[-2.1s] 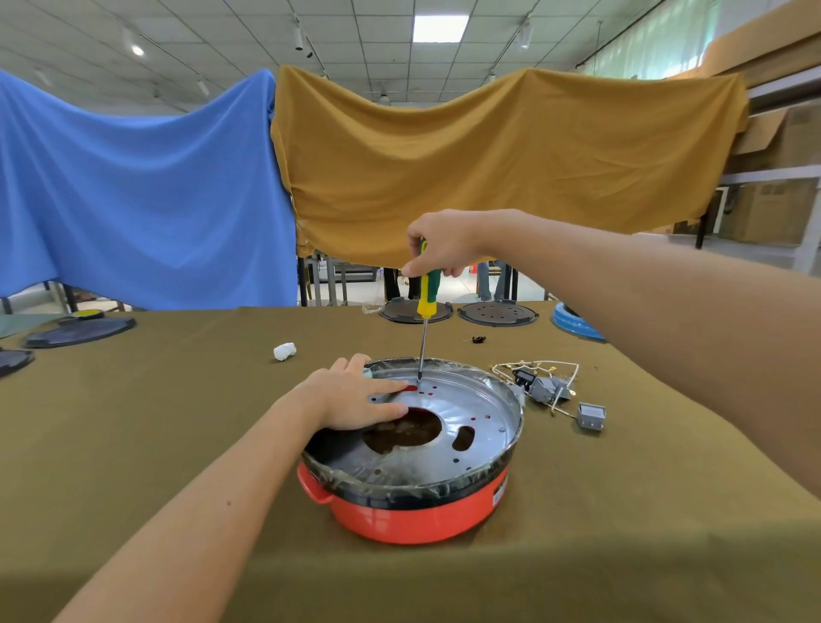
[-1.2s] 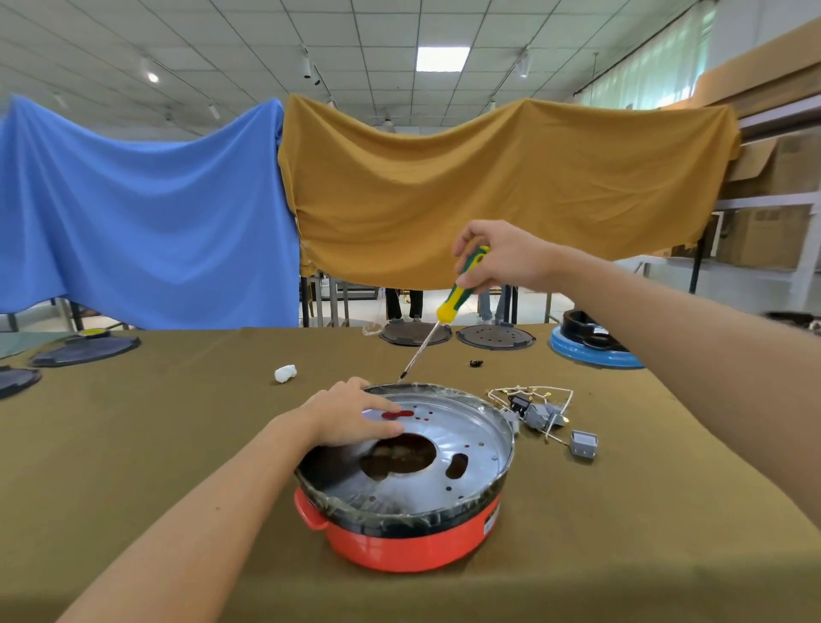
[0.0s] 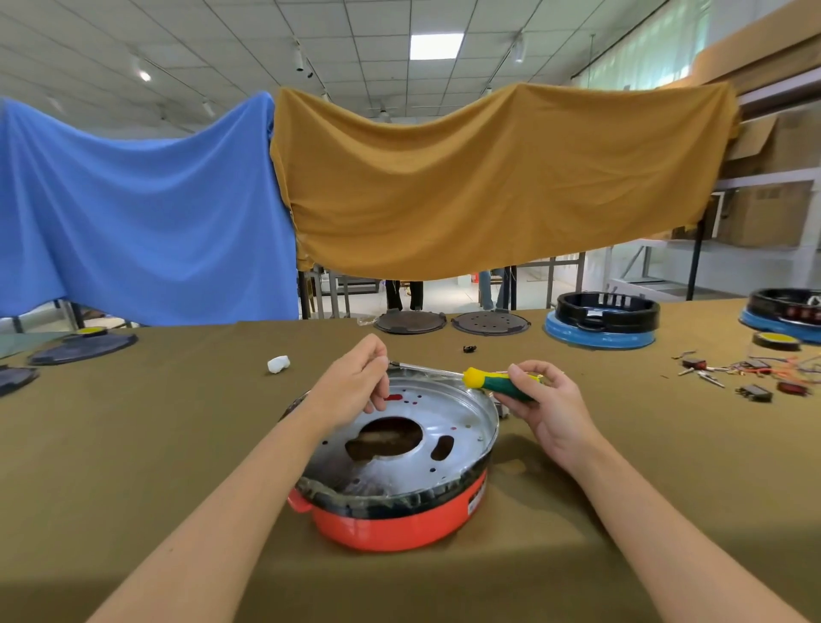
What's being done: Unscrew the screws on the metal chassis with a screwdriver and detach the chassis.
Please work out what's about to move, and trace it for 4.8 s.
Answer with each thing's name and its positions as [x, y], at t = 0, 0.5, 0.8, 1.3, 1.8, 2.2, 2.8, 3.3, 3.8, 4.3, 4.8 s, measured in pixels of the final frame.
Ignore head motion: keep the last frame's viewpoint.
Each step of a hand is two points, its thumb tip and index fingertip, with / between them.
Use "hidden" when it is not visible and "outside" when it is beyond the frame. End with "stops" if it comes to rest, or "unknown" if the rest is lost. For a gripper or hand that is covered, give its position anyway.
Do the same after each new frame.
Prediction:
green and yellow screwdriver: [473, 378] [476, 375] [476, 374] [481, 379] [479, 375] [478, 372] [499, 344] [501, 314] [485, 354] [535, 343] [594, 391]
small metal screw: [389, 364] [391, 358] [391, 357] [395, 360] [399, 364] [399, 358] [372, 334] [421, 352] [457, 372] [505, 390] [550, 408]
left hand: [380, 356]/[383, 370] [384, 348]/[387, 366] [387, 345]/[388, 366] [394, 362]/[389, 377] [387, 357]/[382, 372] [389, 352]/[388, 370] [377, 330]/[389, 350] [420, 353]/[427, 364] [457, 372]/[465, 378] [432, 394]/[436, 403] [309, 409]/[310, 420]
right hand: [508, 368]/[514, 368] [512, 366]/[522, 364] [515, 365]/[523, 363] [519, 362]/[528, 365] [517, 367]/[528, 361] [518, 364]/[529, 361] [530, 357]/[516, 356] [529, 328]/[498, 335] [455, 383]/[461, 378] [514, 358]/[531, 381] [586, 413]/[608, 417]

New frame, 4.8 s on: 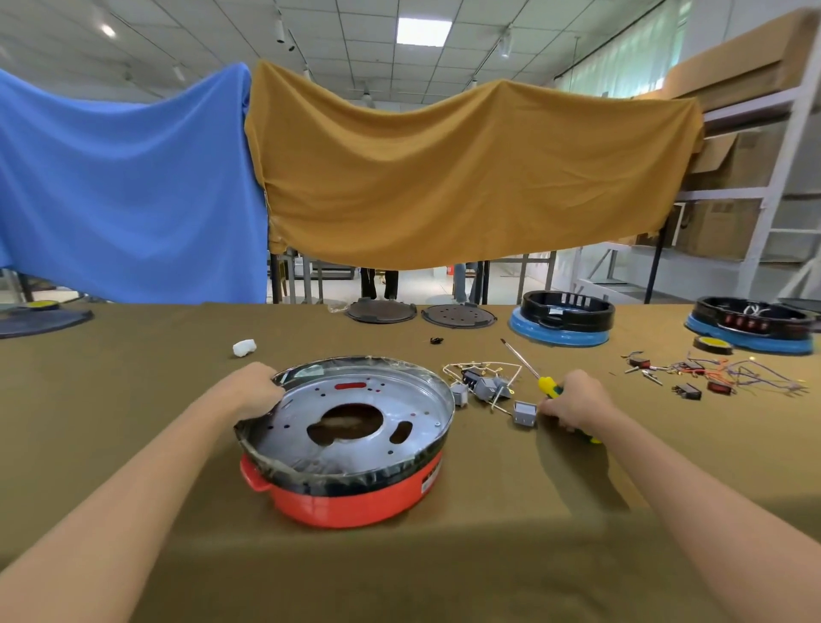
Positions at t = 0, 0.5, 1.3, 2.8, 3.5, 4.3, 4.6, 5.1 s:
green and yellow screwdriver: [546, 384] [539, 349] [478, 339] [426, 353] [422, 349] [379, 312] [375, 311] [368, 311]
red cooker base with metal chassis: [348, 439] [356, 369] [368, 424] [381, 438] stops
small metal screw: [499, 396] [538, 411] stops
left hand: [272, 393]/[273, 404] [263, 392]/[271, 368] [273, 415]/[281, 423] [361, 392]/[367, 377] stops
right hand: [538, 405]/[557, 409] [508, 352]/[516, 371] [455, 377]/[474, 368] [429, 348]/[432, 346] [427, 343]/[430, 344] [359, 269]/[377, 264] [360, 255]/[382, 260] [348, 263]/[369, 259]

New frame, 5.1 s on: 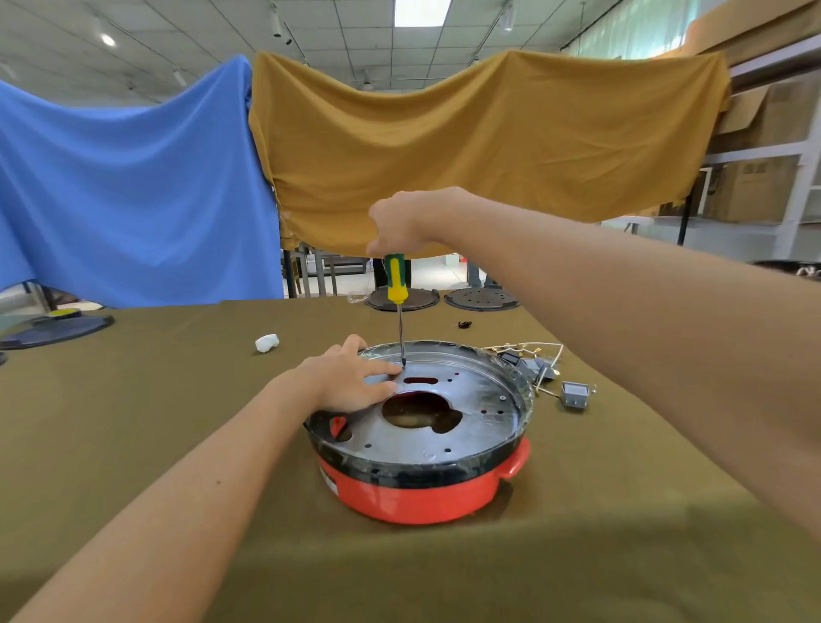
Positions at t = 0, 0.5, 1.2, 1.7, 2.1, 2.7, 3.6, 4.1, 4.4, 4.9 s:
right hand: [373, 241]/[395, 237] [396, 226]/[407, 240] [378, 240]/[402, 241] [381, 245]/[411, 235] [388, 265]/[392, 255] [376, 259]/[388, 250] [394, 251]/[401, 245] [386, 248]/[398, 248] [369, 258]/[385, 253] [420, 260]/[400, 253]

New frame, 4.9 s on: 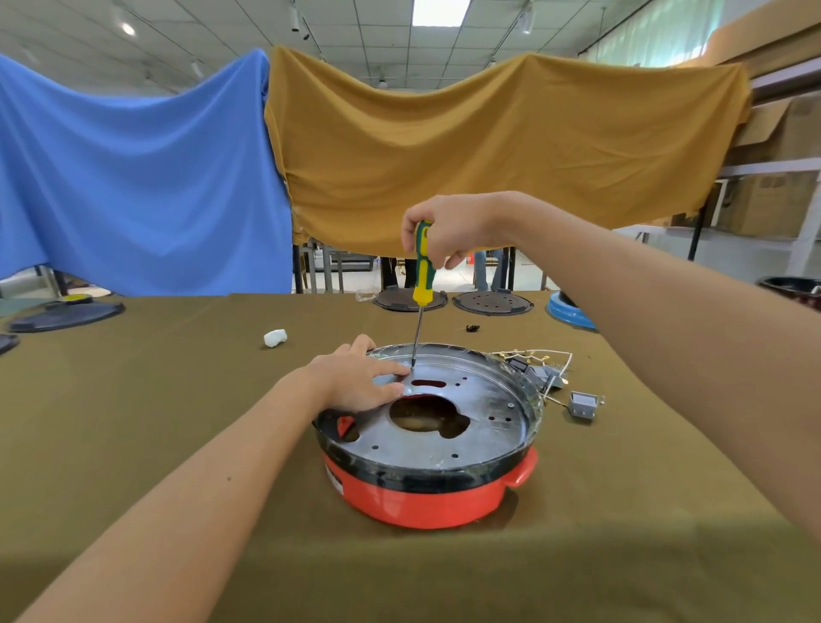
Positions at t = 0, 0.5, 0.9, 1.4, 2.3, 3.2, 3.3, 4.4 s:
right hand: [435, 263]/[415, 255] [432, 261]/[408, 262] [413, 245]/[423, 244] [404, 249]/[415, 241] [396, 250]/[433, 250] [418, 262]/[412, 252] [396, 246]/[431, 249] [417, 248]/[429, 246]

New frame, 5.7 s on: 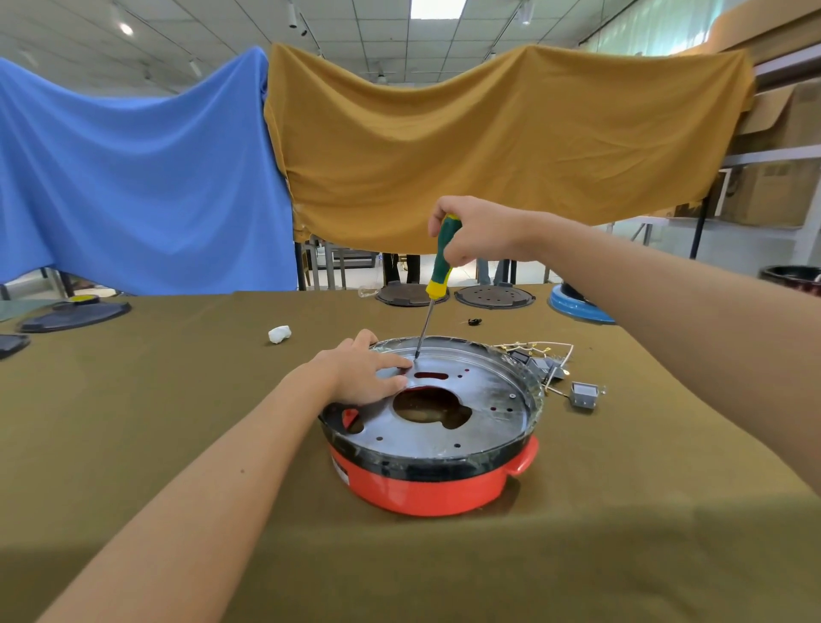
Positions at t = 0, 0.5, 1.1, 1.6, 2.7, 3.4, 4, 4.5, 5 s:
green and yellow screwdriver: [436, 290] [442, 291] [444, 291] [447, 291] [492, 326] [490, 339] [506, 330] [504, 330] [546, 310]
small metal screw: [416, 361] [415, 361] [416, 361] [416, 361] [406, 327] [407, 336] [386, 333] [406, 331] [447, 339]
left hand: [406, 377]/[411, 361] [408, 378]/[413, 361] [407, 377]/[412, 361] [408, 377]/[412, 361] [409, 379]/[393, 360] [404, 332]/[405, 339] [378, 327]/[384, 334] [403, 328]/[405, 341] [444, 341]/[447, 345]
right hand: [446, 260]/[434, 239] [426, 256]/[442, 240] [448, 259]/[441, 237] [436, 256]/[449, 246] [521, 325]/[530, 313] [521, 332]/[529, 324] [540, 316]/[543, 321] [546, 311]/[548, 336] [539, 323]/[526, 316]

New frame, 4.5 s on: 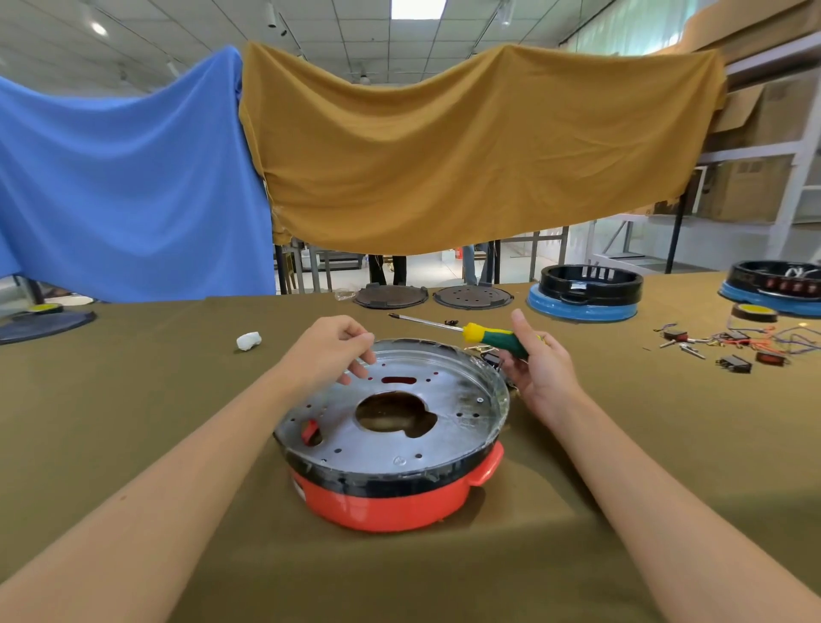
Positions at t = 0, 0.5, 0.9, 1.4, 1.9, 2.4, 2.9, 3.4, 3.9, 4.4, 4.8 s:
green and yellow screwdriver: [473, 333] [513, 311] [508, 315] [509, 313] [514, 328] [521, 328] [520, 329] [559, 343] [591, 339] [566, 353] [478, 321]
red cooker base with metal chassis: [393, 433] [393, 433] [393, 433] [393, 433] [393, 433] [383, 422] [366, 405] [370, 406] [377, 415] [375, 413] [387, 426]
grey switch block with wires: [554, 399] [554, 399] [554, 399] [554, 399] [554, 399] [554, 399] [554, 399] [554, 399] [554, 399] [536, 391] [527, 393]
small metal screw: [371, 337] [413, 343] [440, 336] [480, 335] hidden hidden hidden hidden [579, 401] stops
left hand: [368, 333]/[370, 346] [410, 345]/[413, 350] [437, 342]/[440, 342] [475, 334]/[487, 347] [415, 338]/[418, 329] [307, 344]/[321, 342] [277, 380]/[279, 389] [284, 400]/[286, 388] [295, 396]/[288, 388] [271, 375]/[288, 380] [292, 387]/[292, 370]
right hand: [514, 312]/[517, 337] [505, 325]/[494, 318] [492, 325]/[486, 313] [478, 339]/[481, 310] [487, 328]/[491, 325] [494, 331]/[500, 323] [487, 336]/[498, 328] [550, 387]/[558, 358] [572, 374]/[585, 353] [543, 384]/[560, 368] [486, 350]/[472, 323]

